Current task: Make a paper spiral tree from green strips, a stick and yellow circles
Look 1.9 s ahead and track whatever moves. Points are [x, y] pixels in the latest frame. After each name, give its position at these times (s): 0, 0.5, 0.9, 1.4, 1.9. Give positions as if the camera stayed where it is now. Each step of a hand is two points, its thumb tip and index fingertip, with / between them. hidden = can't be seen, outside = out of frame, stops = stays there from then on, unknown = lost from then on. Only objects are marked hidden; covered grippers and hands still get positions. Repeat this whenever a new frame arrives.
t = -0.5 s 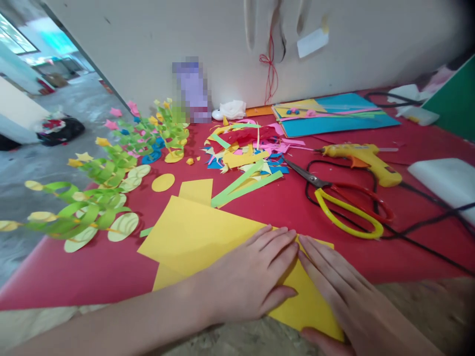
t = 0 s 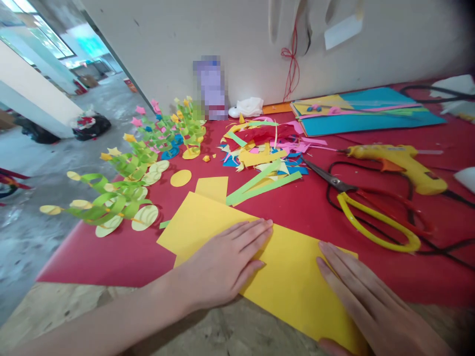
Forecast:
left hand: [263, 264]/[275, 231] [234, 262]/[226, 210] [218, 254]/[204, 202] [233, 259]/[220, 205] [280, 279]/[275, 226]

